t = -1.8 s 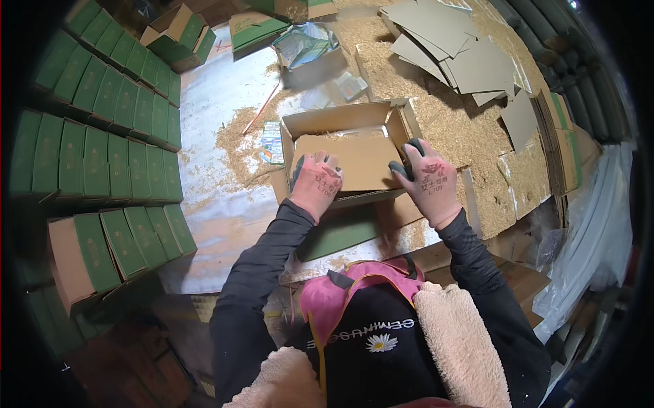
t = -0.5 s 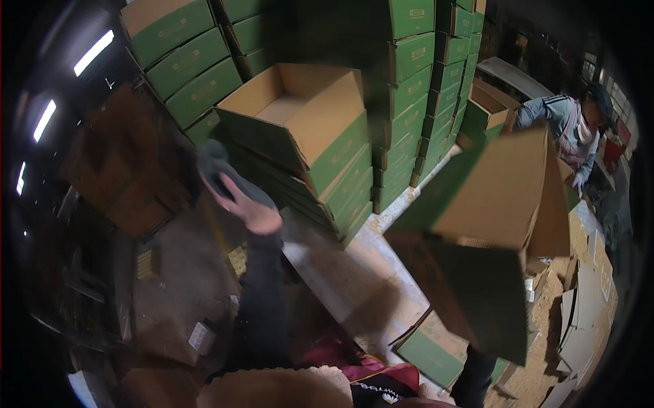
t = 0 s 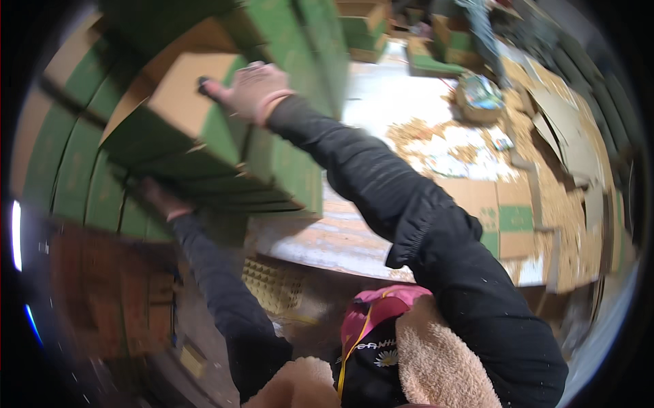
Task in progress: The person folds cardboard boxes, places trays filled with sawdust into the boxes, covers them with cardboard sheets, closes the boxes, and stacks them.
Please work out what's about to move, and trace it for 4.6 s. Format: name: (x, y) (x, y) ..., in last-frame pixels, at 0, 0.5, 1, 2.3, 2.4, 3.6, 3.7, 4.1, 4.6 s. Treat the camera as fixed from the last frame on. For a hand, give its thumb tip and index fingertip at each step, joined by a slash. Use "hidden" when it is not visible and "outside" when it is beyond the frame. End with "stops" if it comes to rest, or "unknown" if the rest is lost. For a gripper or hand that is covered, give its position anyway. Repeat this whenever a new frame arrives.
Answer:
green and brown cardboard box: (184, 107) (237, 87) stops
green and brown cardboard box: (490, 217) (489, 217) (543, 183) (529, 199) (541, 196) (512, 213) (514, 211) (521, 224) (535, 212)
white foam tray of sawdust: hidden (557, 199) (557, 199) (557, 199) (557, 199) (548, 202) (550, 200) (560, 168) (530, 215)
left hand: (138, 195)/(135, 193) (431, 217)/(417, 212) (462, 180)/(464, 174) (484, 188)/(469, 160) (489, 204)/(474, 171) (466, 195)/(462, 175) (470, 193)/(466, 173) (488, 186)/(489, 170) (505, 183)/(502, 167)
right hand: (199, 100)/(226, 94) (487, 204)/(498, 186) (534, 201)/(537, 186) (533, 211)/(537, 196) (547, 200)/(545, 189) (548, 220)/(549, 240) (556, 222)/(555, 236) (561, 215)/(572, 194) (550, 234)/(554, 222)

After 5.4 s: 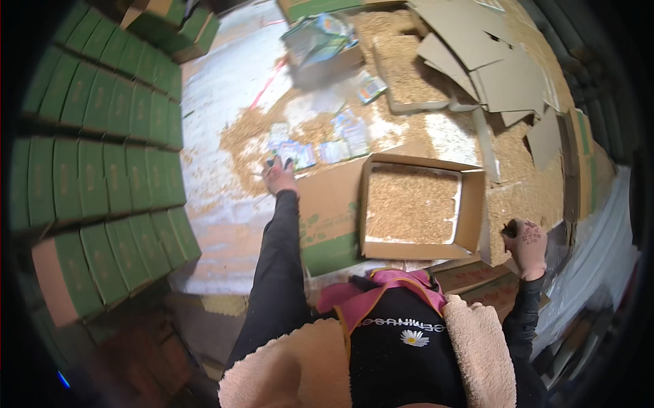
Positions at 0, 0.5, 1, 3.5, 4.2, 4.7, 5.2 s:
green and brown cardboard box: (421, 209) (421, 209) (421, 209) (73, 215) (42, 294) stops
green and brown cardboard box: (335, 216) (335, 216) (335, 216) (335, 216) (335, 216) (371, 208) (377, 187)
cardboard sheet: (470, 36) (473, 41) (486, 70) hidden hidden hidden hidden
small printed packet: (286, 155) (283, 161) (401, 160) hidden hidden hidden hidden
left hand: (285, 161)/(274, 158) (287, 166)/(281, 161) (392, 184)/(392, 166) (76, 332)/(71, 325) (153, 287)/(140, 282) (315, 217)/(304, 206) (297, 213)/(309, 193)
right hand: (501, 227)/(511, 219) (458, 64)/(469, 55) (525, 96)/(532, 85) (210, 205)/(185, 189) (211, 226)/(212, 209) (405, 184)/(413, 169) (415, 192)/(420, 167)

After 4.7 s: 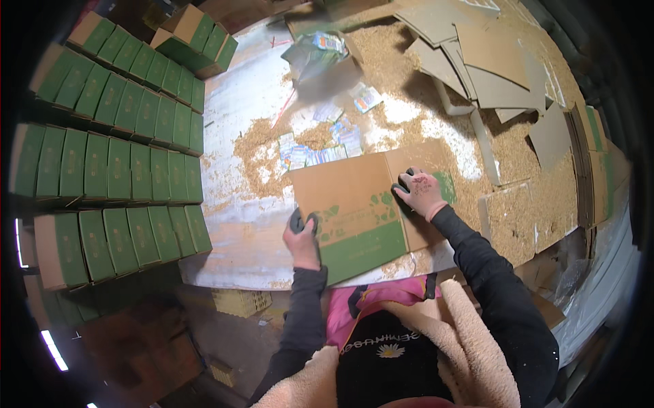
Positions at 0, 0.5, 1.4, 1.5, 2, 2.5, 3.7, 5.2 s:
green and brown cardboard box: (368, 212) (363, 194) (394, 194) (394, 185) (393, 189) (381, 204) (424, 197) (431, 195)
white foam tray of sawdust: (511, 219) (511, 219) (511, 219) (511, 219) (511, 219) (519, 224) (432, 197) (439, 194)
cardboard sheet: (550, 138) (550, 138) (550, 138) (550, 138) (550, 138) (550, 138) (550, 138) (559, 108)
left hand: (309, 217)/(301, 207) (287, 208)/(299, 192) (400, 188)/(412, 167) (405, 178)/(417, 162) (351, 216)/(326, 177) (334, 190)/(323, 166) (377, 160)/(373, 137) (435, 203)/(447, 181)
right hand: (397, 186)/(406, 172) (390, 187)/(391, 161) (445, 229)/(440, 187) (435, 202)/(451, 164) (464, 165)/(452, 156) (509, 242)/(523, 242) (476, 198)/(481, 183) (563, 128)/(567, 122)

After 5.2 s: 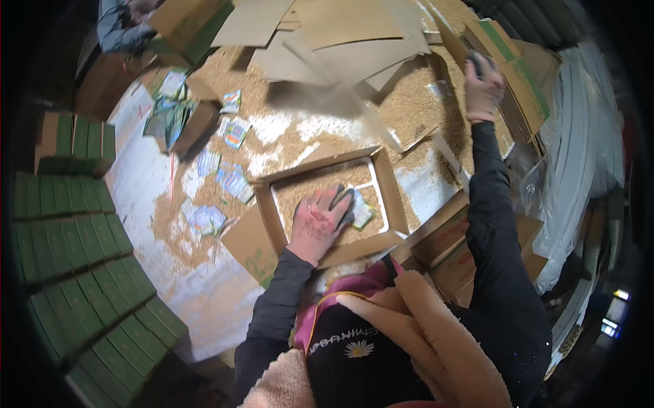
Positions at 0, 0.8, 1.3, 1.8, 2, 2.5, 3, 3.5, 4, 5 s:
green and brown cardboard box: (329, 209) (337, 202) (266, 226) hidden hidden hidden hidden hidden hidden hidden
green and brown cardboard box: (253, 245) (253, 245) (253, 245) (253, 245) (253, 245) (253, 245) (303, 232) (190, 286) (265, 179) (330, 230)
cardboard sheet: (455, 46) (335, 203) (270, 224) hidden hidden hidden hidden hidden hidden hidden
left hand: (339, 213)/(341, 188) (274, 221)/(274, 212) (218, 283)/(205, 269) unknown
right hand: (466, 66)/(469, 58) (415, 182)/(408, 162) (335, 194)/(333, 190) unknown

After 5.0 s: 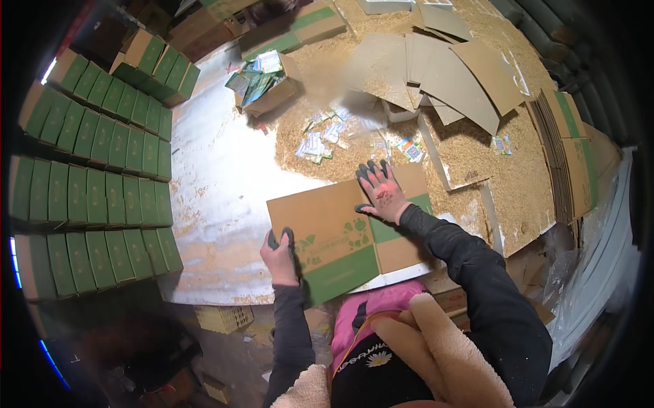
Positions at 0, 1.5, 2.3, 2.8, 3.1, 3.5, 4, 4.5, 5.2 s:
green and brown cardboard box: (349, 233) (372, 204) (338, 220) (338, 218) (324, 238) (371, 211) (377, 213) (382, 213) (382, 213)
white foam tray of sawdust: (519, 212) (519, 212) (512, 206) (487, 219) (374, 175) (380, 203) (381, 214) stops
brown cardboard sheet: (490, 73) (490, 73) (490, 73) (490, 73) (490, 73) (490, 73) (490, 73) (490, 73) (469, 76)
left hand: (284, 236)/(276, 229) (319, 175)/(293, 140) (287, 212)/(275, 189) (288, 207)/(277, 185) (309, 195)/(306, 174) (321, 180)/(315, 157) (335, 188)/(321, 163) (403, 228)/(411, 208) (438, 147)/(443, 131)
right hand: (361, 210)/(362, 175) (410, 211)/(433, 170) (512, 224)/(528, 225) (518, 248)/(512, 238) (437, 211)/(433, 187) (427, 198)/(438, 180) (385, 226)/(392, 223) (506, 200)/(516, 195) (508, 107)/(505, 111)

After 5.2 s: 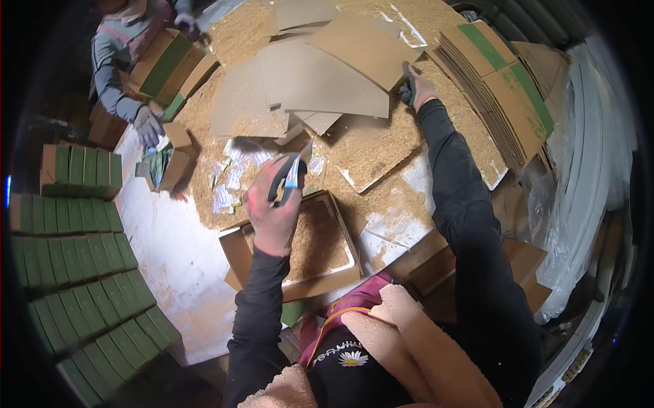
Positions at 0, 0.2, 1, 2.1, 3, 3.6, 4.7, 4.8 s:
green and brown cardboard box: (301, 248) (301, 248) (301, 248) (53, 285) hidden hidden hidden hidden
green and brown cardboard box: (286, 308) (286, 308) (286, 308) (286, 308) (286, 308) (216, 287) (295, 248) (301, 246)
brown cardboard sheet: (366, 49) (389, 33) (302, 252) hidden hidden hidden hidden hidden
small printed packet: (293, 175) (301, 234) hidden hidden hidden hidden hidden hidden
left hand: (314, 174)/(311, 155) (292, 249)/(286, 222) (285, 248)/(281, 231) unknown
right hand: (424, 65)/(423, 71) (432, 50)/(431, 57) (338, 238)/(331, 228) (93, 272)/(80, 266) (137, 308)/(136, 295) (263, 235)/(255, 204) (330, 262)/(319, 256) (373, 294)/(332, 260)

